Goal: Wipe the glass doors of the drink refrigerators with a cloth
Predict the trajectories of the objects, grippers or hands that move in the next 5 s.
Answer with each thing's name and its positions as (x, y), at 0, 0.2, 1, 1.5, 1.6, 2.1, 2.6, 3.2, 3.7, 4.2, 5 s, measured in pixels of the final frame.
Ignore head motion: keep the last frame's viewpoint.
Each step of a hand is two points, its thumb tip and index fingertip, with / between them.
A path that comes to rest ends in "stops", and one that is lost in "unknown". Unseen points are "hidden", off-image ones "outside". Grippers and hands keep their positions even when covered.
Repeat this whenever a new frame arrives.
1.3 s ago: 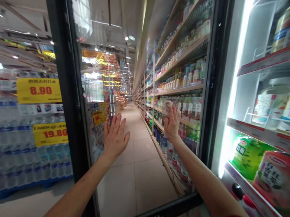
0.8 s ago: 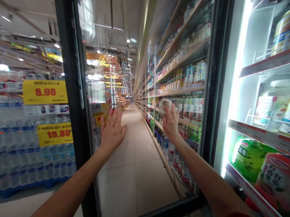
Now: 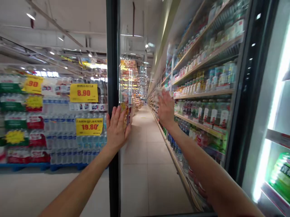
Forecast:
white cleaning cloth: (161, 96) (128, 123) (136, 118) (153, 121) (168, 110) (185, 106) (229, 114) (192, 120) (185, 129) (178, 137) (199, 151)
left hand: (129, 124)/(125, 110) (121, 123)/(114, 109) (125, 122)/(120, 107) (145, 115)/(143, 101) (147, 115)/(145, 101) (149, 115)/(147, 101) (149, 116)/(147, 102) (158, 130)/(158, 117) (162, 136)/(163, 125) (163, 141)/(165, 130) (165, 158)/(167, 146)
right hand: (160, 109)/(156, 98) (139, 123)/(129, 118) (146, 124)/(136, 120) (165, 122)/(156, 118) (177, 117)/(169, 111) (179, 116)/(181, 104) (218, 118)/(225, 108) (196, 127)/(195, 117) (189, 136)/(188, 127) (183, 144)/(181, 136) (193, 159)/(199, 151)

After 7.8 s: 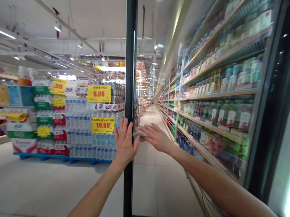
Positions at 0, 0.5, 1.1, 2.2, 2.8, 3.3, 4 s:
white cleaning cloth: (139, 133) (158, 103) (229, 87) (206, 114) (210, 126) (205, 137) (231, 164)
right hand: (148, 131)/(141, 127) (166, 110)/(160, 103) (214, 100)/(215, 89) (210, 124)/(206, 116) (211, 136)/(209, 127) (208, 148)/(205, 139) (216, 169)/(222, 160)

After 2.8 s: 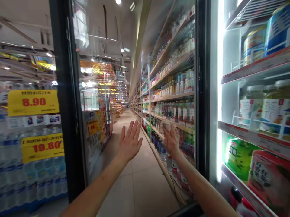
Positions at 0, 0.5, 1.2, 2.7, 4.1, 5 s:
white cleaning cloth: (167, 127) (164, 137) (185, 155) (110, 197) (94, 171) (101, 131)
left hand: (142, 138)/(141, 125) (144, 152)/(146, 140) (137, 174)/(140, 160) (99, 201)/(98, 184) (90, 191)/(83, 177) (91, 161)/(77, 148)
right hand: (168, 135)/(166, 127) (167, 147)/(164, 138) (175, 164)/(178, 155) (121, 191)/(115, 189) (102, 178)/(96, 173) (107, 146)/(101, 141)

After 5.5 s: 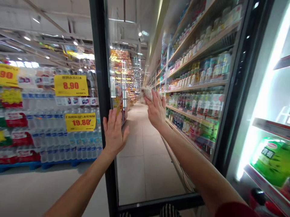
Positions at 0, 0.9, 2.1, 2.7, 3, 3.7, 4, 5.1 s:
white cleaning cloth: (147, 95) (177, 102) (206, 86) (163, 103) (136, 94) (141, 107) (148, 125) (148, 110)
left hand: (128, 128)/(120, 114) (139, 120)/(135, 106) (139, 110)/(136, 96) (165, 109)/(165, 97) (141, 100)/(143, 88) (141, 112)/(147, 105) (144, 117)/(152, 111) (146, 114)/(153, 108)
right hand: (148, 113)/(143, 105) (174, 114)/(171, 105) (191, 99)/(193, 89) (178, 111)/(181, 100) (179, 110)/(182, 99) (177, 113)/(180, 102) stops

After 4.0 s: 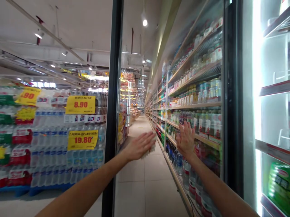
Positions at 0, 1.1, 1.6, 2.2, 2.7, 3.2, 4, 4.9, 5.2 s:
white cleaning cloth: (150, 146) (150, 131) (153, 152) (135, 117) (144, 130) (149, 152) (146, 130) (138, 114) (137, 114)
left hand: (146, 138)/(153, 132) (148, 135)/(154, 129) (148, 146)/(156, 142) (139, 127)/(144, 119) (142, 136)/(149, 129) (146, 147)/(154, 142) (145, 132)/(151, 125) (142, 123)/(146, 115) (142, 125)/(146, 117)

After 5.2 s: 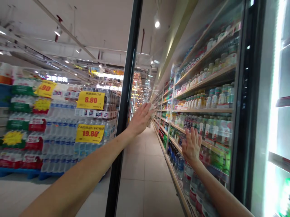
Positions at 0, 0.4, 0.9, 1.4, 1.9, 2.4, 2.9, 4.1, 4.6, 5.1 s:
white cleaning cloth: (147, 114) (150, 123) (153, 141) (143, 117) (142, 117) (181, 117) (197, 121) (155, 131) (164, 134) (206, 145)
left hand: (151, 126)/(156, 118) (150, 132)/(156, 124) (150, 140)/(157, 135) (147, 127)/(151, 119) (136, 135)/(139, 120) (133, 141)/(135, 126) (141, 138)/(141, 124) (142, 139)/(140, 125) (141, 146)/(139, 131) (152, 152)/(150, 138)
right hand: (183, 140)/(187, 130) (183, 140)/(187, 130) (182, 139)/(186, 130) (180, 140)/(183, 130) (141, 127)/(143, 116) (171, 122)/(173, 113) (187, 128)/(194, 118) (161, 137)/(156, 128) (168, 142)/(164, 134) (194, 150)/(196, 141)

